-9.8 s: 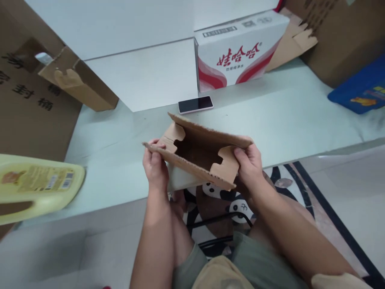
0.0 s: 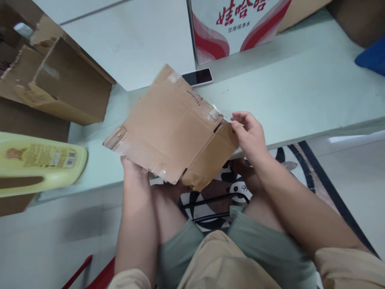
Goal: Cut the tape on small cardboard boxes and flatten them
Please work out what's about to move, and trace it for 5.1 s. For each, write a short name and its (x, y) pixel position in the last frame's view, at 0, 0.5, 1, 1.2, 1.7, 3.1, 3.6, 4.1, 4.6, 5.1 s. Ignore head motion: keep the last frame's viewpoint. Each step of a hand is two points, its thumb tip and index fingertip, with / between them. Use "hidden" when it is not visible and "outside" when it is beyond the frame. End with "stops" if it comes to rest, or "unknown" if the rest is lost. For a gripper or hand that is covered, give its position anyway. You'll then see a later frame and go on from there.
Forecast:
small brown cardboard box: (171, 128) (167, 120) (325, 32) outside hidden hidden hidden hidden hidden hidden
small brown cardboard box with torn flap: (61, 82) (61, 82) (61, 82) (61, 82) (61, 82) (119, 124) (181, 148) (198, 150) (186, 150) (197, 143)
left hand: (125, 131)/(139, 133) (116, 125)/(135, 124) (122, 129)/(133, 127) (119, 129)/(131, 127) (121, 133)/(126, 126) (82, 156)/(86, 153) (131, 128)/(156, 124) (163, 120)/(163, 119) (147, 122)/(152, 127) (151, 130)/(156, 117)
right hand: (229, 121)/(230, 116) (222, 128)/(225, 132) unknown

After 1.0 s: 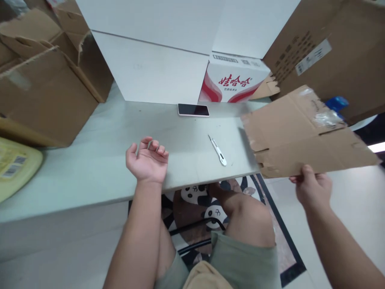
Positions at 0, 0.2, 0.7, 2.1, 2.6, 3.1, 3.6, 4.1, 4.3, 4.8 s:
small brown cardboard box: (284, 116) (321, 107) hidden hidden hidden hidden hidden hidden hidden hidden
small brown cardboard box with torn flap: (46, 96) (46, 96) (46, 96) (153, 137) (217, 168) (222, 171) (214, 170) (221, 166) stops
left hand: (132, 140)/(146, 141) (129, 140)/(146, 141) (126, 144)/(143, 140) (70, 164)/(77, 161) (171, 145)/(178, 143) (189, 142)/(183, 140) (169, 140)/(169, 145) (181, 149)/(177, 137) (188, 157)/(176, 130) (186, 164)/(176, 135)

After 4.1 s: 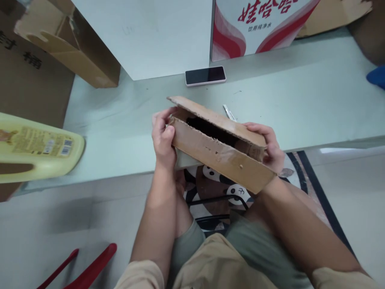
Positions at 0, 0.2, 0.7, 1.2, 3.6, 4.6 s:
small brown cardboard box with torn flap: (220, 143) (220, 141) (223, 141) (224, 140) (233, 115) (231, 115)
left hand: (169, 124)/(171, 110) (177, 134)/(167, 101) (178, 142)/(168, 107) (179, 137)/(173, 109) unknown
right hand: (266, 140)/(248, 131) (273, 136)/(249, 129) (282, 133)/(253, 120) (270, 165)/(250, 137) (247, 144)/(232, 121) (241, 141)/(233, 130)

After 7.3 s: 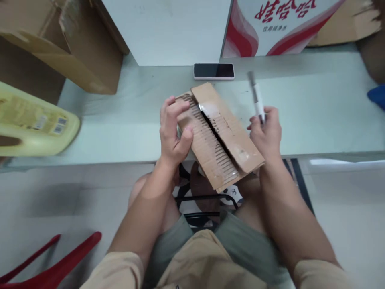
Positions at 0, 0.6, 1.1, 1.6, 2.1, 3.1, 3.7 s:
white utility knife: (257, 100) (233, 111) (240, 132) (237, 133) (230, 135) (289, 124) (252, 110)
left hand: (194, 130)/(194, 108) (194, 131)/(197, 109) (193, 133)/(198, 118) (193, 132)/(198, 118) (193, 133)/(199, 119) (188, 135)/(197, 113) (187, 134)/(197, 113)
right hand: (253, 118)/(255, 109) (233, 130)/(226, 116) (230, 143)/(224, 131) (232, 141)/(223, 135) (226, 141)/(218, 136) (306, 130)/(294, 120) (235, 130)/(243, 120)

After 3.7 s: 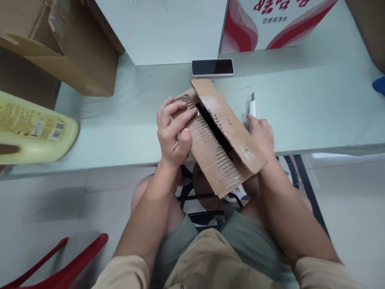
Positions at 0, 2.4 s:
small brown cardboard box with torn flap: (220, 138) (219, 108)
right hand: (236, 128)/(243, 118) (233, 138)/(237, 123)

